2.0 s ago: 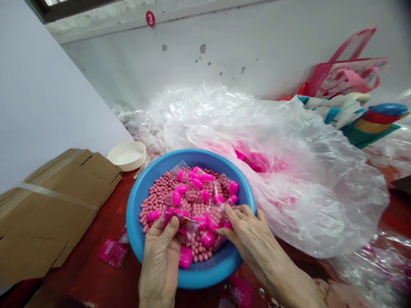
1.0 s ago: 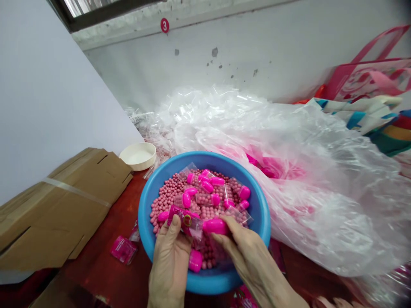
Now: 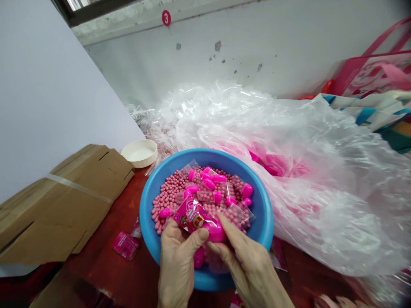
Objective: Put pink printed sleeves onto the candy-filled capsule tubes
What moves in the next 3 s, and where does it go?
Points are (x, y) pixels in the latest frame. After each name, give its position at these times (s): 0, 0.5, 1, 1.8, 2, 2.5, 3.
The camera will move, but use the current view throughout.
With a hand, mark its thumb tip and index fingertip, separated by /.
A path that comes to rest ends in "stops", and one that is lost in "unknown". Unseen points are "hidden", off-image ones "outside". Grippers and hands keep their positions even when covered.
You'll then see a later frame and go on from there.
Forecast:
pink printed sleeve: (194, 216) (196, 214) (196, 219) (201, 216) (206, 216) (206, 214) (209, 219)
left hand: (208, 224)/(196, 205) (209, 222)/(207, 218) (208, 229)/(199, 219) (211, 226)/(208, 225) (220, 232)/(214, 223) (216, 227)/(215, 225) (220, 233)/(214, 223)
right hand: (222, 241)/(216, 214) (220, 247)/(227, 208) (215, 255)/(214, 228) (218, 256)/(221, 216) (221, 252)/(228, 214) (220, 252)/(228, 213) (223, 254)/(230, 212)

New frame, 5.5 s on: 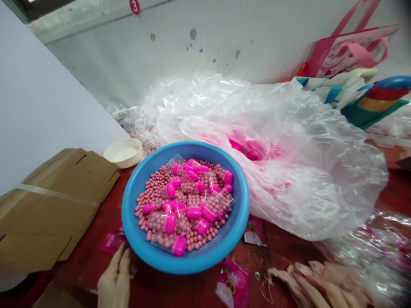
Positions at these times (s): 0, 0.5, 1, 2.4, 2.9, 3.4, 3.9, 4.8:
pink printed sleeve: (234, 281) (234, 281) (234, 281) (244, 289) outside (209, 284) (169, 227) (178, 213)
candy tube with pink cap: (216, 205) (216, 205) (216, 205) (216, 205) (216, 205) (216, 205) (212, 208) (214, 231)

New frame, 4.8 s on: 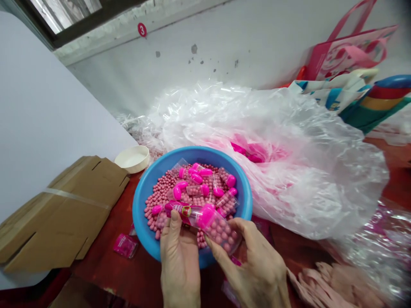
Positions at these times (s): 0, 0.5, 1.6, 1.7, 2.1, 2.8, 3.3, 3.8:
pink printed sleeve: (184, 213) (199, 210) (206, 208) (205, 209) (205, 212) (210, 208) (214, 213) (211, 207)
candy tube with pink cap: (218, 228) (226, 230) (234, 234) (232, 234) (234, 238) (235, 236) (239, 244) (231, 230)
left hand: (176, 206)/(180, 204) (192, 204)/(193, 207) (219, 210)/(213, 204) (218, 209)/(211, 204) (217, 216)/(208, 210) (227, 217)/(227, 206) (234, 227)/(236, 208) (224, 213)/(226, 205)
right hand: (214, 234)/(226, 224) (224, 236)/(232, 223) (233, 239)/(238, 221) (230, 240)/(236, 224) (230, 243)/(238, 226) (231, 239)/(251, 222) (231, 243)/(239, 232) (230, 243)/(235, 213)

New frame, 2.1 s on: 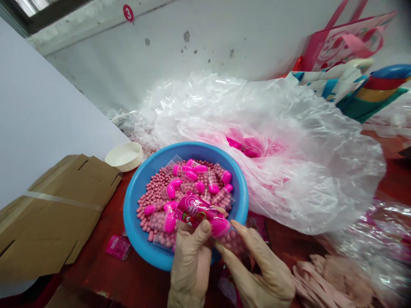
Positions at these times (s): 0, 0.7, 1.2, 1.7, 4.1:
pink printed sleeve: (199, 212) (203, 208) (209, 213) (205, 206) hidden
candy tube with pink cap: (229, 237) (230, 236) (234, 244) (226, 230) hidden
left hand: (211, 217)/(202, 210) (221, 218)/(222, 205) (229, 228)/(231, 207) (219, 213)/(221, 204) (310, 281)/(306, 270)
right hand: (225, 242)/(234, 226) (227, 238)/(248, 223) (226, 243)/(234, 232) (225, 242)/(231, 212) (320, 292)/(302, 269)

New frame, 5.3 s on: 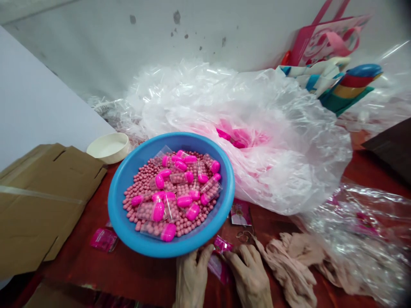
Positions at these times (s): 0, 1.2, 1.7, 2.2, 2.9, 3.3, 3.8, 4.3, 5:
pink printed sleeve: (221, 258) (250, 271) (218, 261) (177, 247) (149, 215) (152, 213) (149, 208) (149, 205) (168, 201)
candy tube with pink cap: (210, 184) (210, 184) (210, 184) (210, 184) (202, 187) (203, 188) (192, 196) (183, 222) (190, 225)
left hand: (206, 244)/(210, 244) (246, 274)/(245, 269) unknown
right hand: (229, 256)/(223, 258) (252, 270)/(250, 277) unknown

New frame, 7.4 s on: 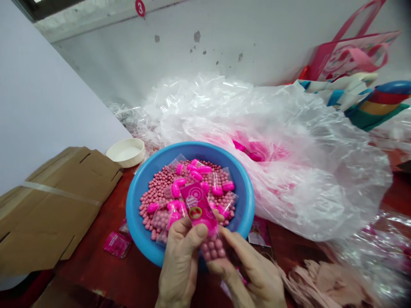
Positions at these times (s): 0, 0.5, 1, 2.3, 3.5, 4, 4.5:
pink printed sleeve: (200, 210) (195, 203) (197, 202) (183, 204) (188, 200) (188, 210) (185, 201)
candy tube with pink cap: (211, 241) (209, 232) (212, 226) (201, 230) (206, 227) (209, 231) (201, 225)
left hand: (207, 221)/(205, 215) (207, 215)/(204, 213) (200, 212)/(200, 212) (201, 210)/(209, 211) unknown
right hand: (213, 260)/(216, 226) (213, 248)/(220, 219) (214, 239)/(216, 213) (204, 242)/(210, 209) (212, 233)/(205, 216) unknown

